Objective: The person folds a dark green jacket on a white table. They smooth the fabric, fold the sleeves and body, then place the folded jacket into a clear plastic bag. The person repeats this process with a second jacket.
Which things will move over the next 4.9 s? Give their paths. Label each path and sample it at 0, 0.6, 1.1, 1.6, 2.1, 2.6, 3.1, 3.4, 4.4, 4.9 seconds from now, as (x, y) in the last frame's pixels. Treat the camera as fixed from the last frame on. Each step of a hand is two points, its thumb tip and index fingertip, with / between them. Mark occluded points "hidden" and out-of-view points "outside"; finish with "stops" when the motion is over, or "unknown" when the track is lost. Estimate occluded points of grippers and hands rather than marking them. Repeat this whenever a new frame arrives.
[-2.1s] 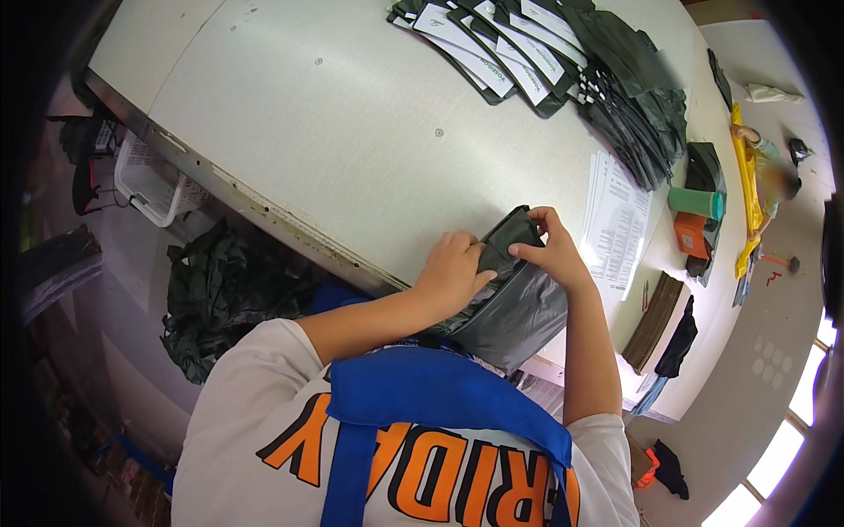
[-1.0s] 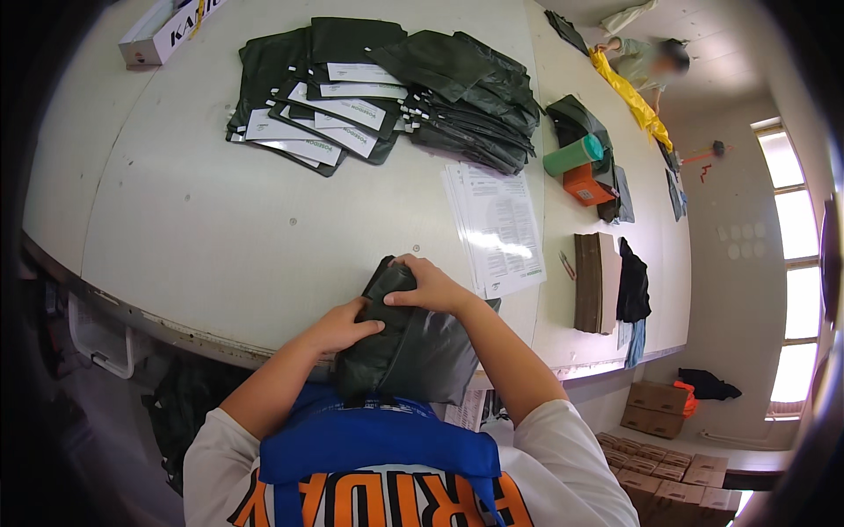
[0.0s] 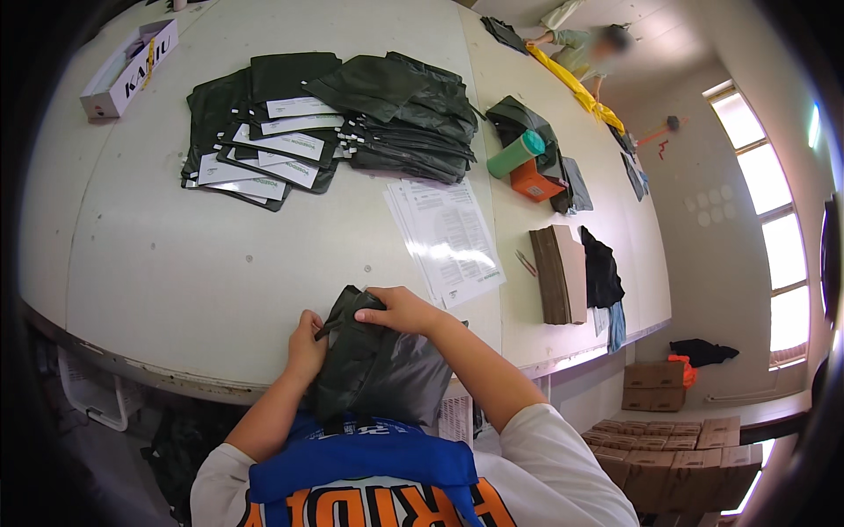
dark green zip pouch with printed front: (382, 361) (384, 373) (380, 367) (371, 360) (382, 340) (395, 325) (396, 327) (390, 317) (381, 315) (374, 311)
left hand: (328, 338)/(322, 332) (329, 321)/(327, 315) (337, 331)/(335, 327) (298, 356)/(295, 350) (314, 360)/(314, 363) (329, 361)/(326, 364) (344, 364)/(337, 365) (347, 351)/(340, 352) (334, 372)/(325, 364) (327, 365)/(318, 363)
right hand: (356, 319)/(366, 308) (354, 339)/(367, 323) (360, 324)/(364, 306) (364, 314)/(363, 296) (339, 397)/(322, 369) (347, 373)/(342, 356) (348, 366)/(350, 328) (350, 358)/(353, 322) (337, 374)/(333, 367) (327, 368)/(325, 362)

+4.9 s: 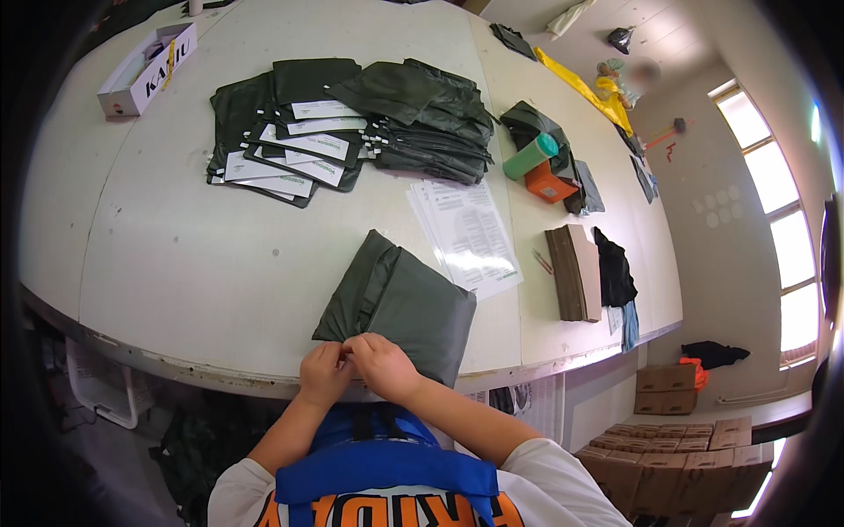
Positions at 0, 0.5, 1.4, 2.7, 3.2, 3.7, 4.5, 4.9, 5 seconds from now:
dark green zip pouch with printed front: (398, 306) (391, 314) (378, 358) (369, 345) (505, 455) (559, 389) hidden hidden hidden
dark green hooded jacket: hidden hidden hidden hidden hidden hidden (198, 457) (195, 467) (188, 472)
left hand: (352, 357)/(344, 355) (351, 376)/(343, 375) (352, 341)/(333, 314) (350, 328)/(332, 304) (488, 487)/(507, 469) (456, 431)/(458, 415) (229, 469)/(210, 486) (233, 487)/(219, 486) (230, 500)/(212, 496)
right hand: (354, 358)/(352, 352) (371, 329)/(366, 324) (364, 322)/(371, 302) (373, 329)/(389, 308) (530, 487)/(535, 477) (584, 417)/(577, 427) (375, 412)/(378, 404) (316, 442)/(314, 429) (292, 462)/(282, 440)

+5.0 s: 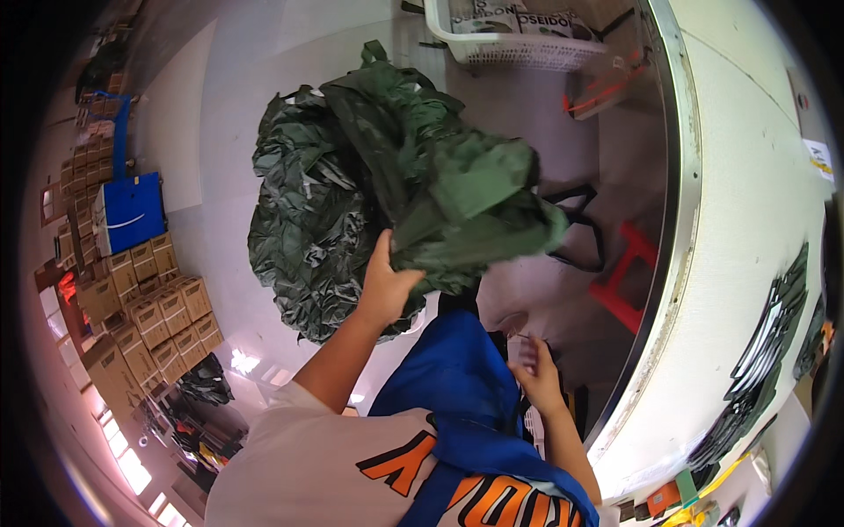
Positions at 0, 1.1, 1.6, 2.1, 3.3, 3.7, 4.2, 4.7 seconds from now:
dark green hooded jacket: (448, 184) (225, 308) hidden hidden (777, 323) (781, 312) (802, 357) (796, 383)
left hand: (422, 272)/(410, 226) (80, 354)/(80, 344) (268, 277)/(263, 220) unknown
right hand: (509, 365)/(528, 339) (216, 345)/(203, 301) unknown

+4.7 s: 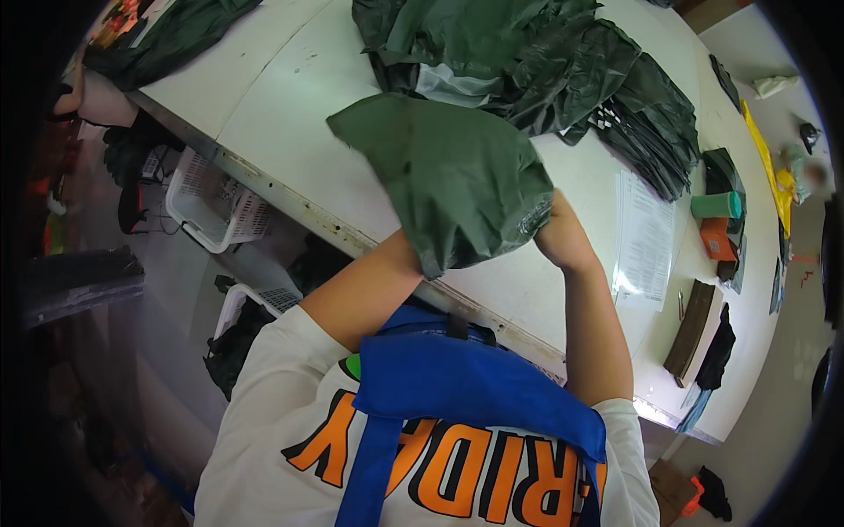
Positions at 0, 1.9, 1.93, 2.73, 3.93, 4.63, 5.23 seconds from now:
dark green hooded jacket: (475, 66) (500, 117) (500, 117) (499, 118) (499, 112) (501, 117) (537, 132)
left hand: (468, 184)/(497, 161) (368, 236)/(361, 236) (369, 235)/(362, 234) (489, 296)/(508, 270) (484, 283)/(492, 259) (532, 255)/(524, 209) (531, 245)/(551, 227)
right hand: (517, 204)/(503, 189) (507, 337)/(496, 317) (502, 336)/(493, 315) (600, 268)/(609, 241) (484, 300)/(485, 285) (513, 276)/(526, 232) (675, 315)/(685, 309)

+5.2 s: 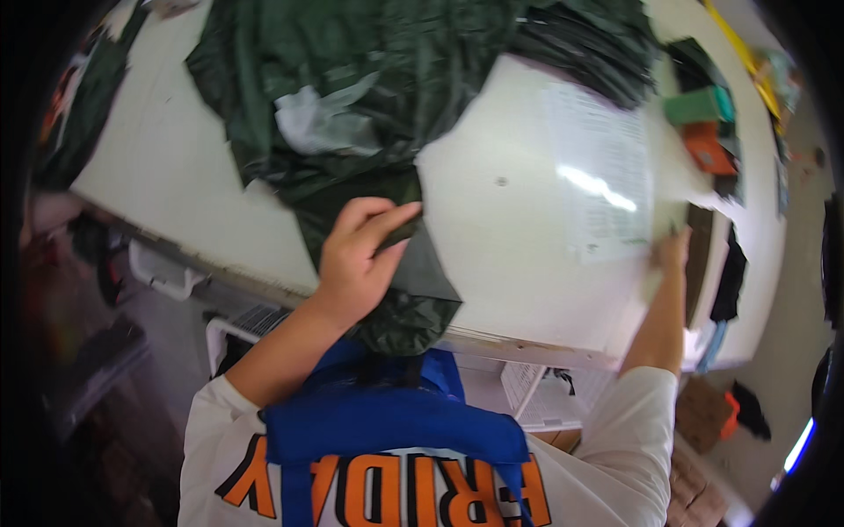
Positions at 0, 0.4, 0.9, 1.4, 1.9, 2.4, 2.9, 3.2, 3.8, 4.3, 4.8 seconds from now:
dark green hooded jacket: (350, 86) (325, 98) (320, 101) (313, 105) (311, 106) (327, 95) (332, 99) (336, 92) (336, 92) (340, 87) (329, 83)
red-handled thread snips: (674, 232) (641, 208) (477, 246) (447, 263) (485, 219) (529, 212) stops
left hand: (400, 238)/(415, 208) (415, 246)/(431, 219) (410, 264)/(419, 260) (407, 266)/(410, 265) (386, 246)/(374, 250) (342, 211)/(338, 193) (399, 330)/(400, 290) (390, 304)/(393, 264) (376, 295)/(377, 280) (370, 269)/(364, 266) (368, 259)/(368, 244)
right hand: (666, 235)/(677, 225) (640, 216)/(638, 197) (478, 255)/(476, 239) (454, 269)/(453, 252) (480, 230)/(482, 209) (436, 280)/(404, 268) (417, 258)/(436, 265) (394, 182)/(412, 179) (436, 131)/(436, 123) (398, 286)/(395, 265) (392, 202)/(383, 188)

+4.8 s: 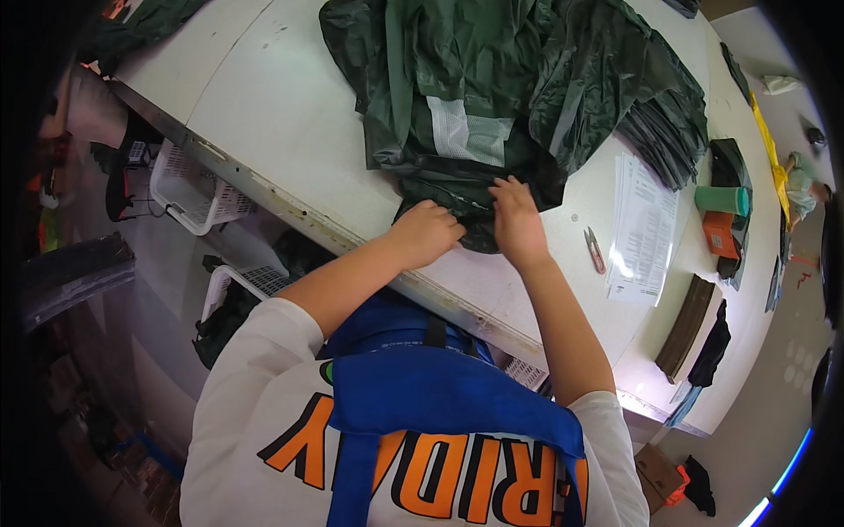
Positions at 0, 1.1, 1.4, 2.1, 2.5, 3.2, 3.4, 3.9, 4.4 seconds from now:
dark green hooded jacket: (481, 90) (481, 81) (482, 79) (486, 71) (472, 84) (466, 96) (468, 101) stops
left hand: (455, 246)/(459, 234) (465, 232)/(474, 214) (463, 226)/(471, 204) (442, 184)/(460, 172) (422, 217)/(425, 199) (487, 247)/(498, 228) (488, 251)/(497, 233) (493, 252)/(486, 248) (481, 248)/(475, 244)
right hand: (495, 206)/(493, 193) (517, 181)/(519, 178) (497, 227)/(506, 209) (516, 222)/(524, 206) (498, 237)/(506, 231) (506, 215)/(524, 196) (546, 221)/(563, 222) (507, 256)/(512, 248) (497, 258)/(505, 248)

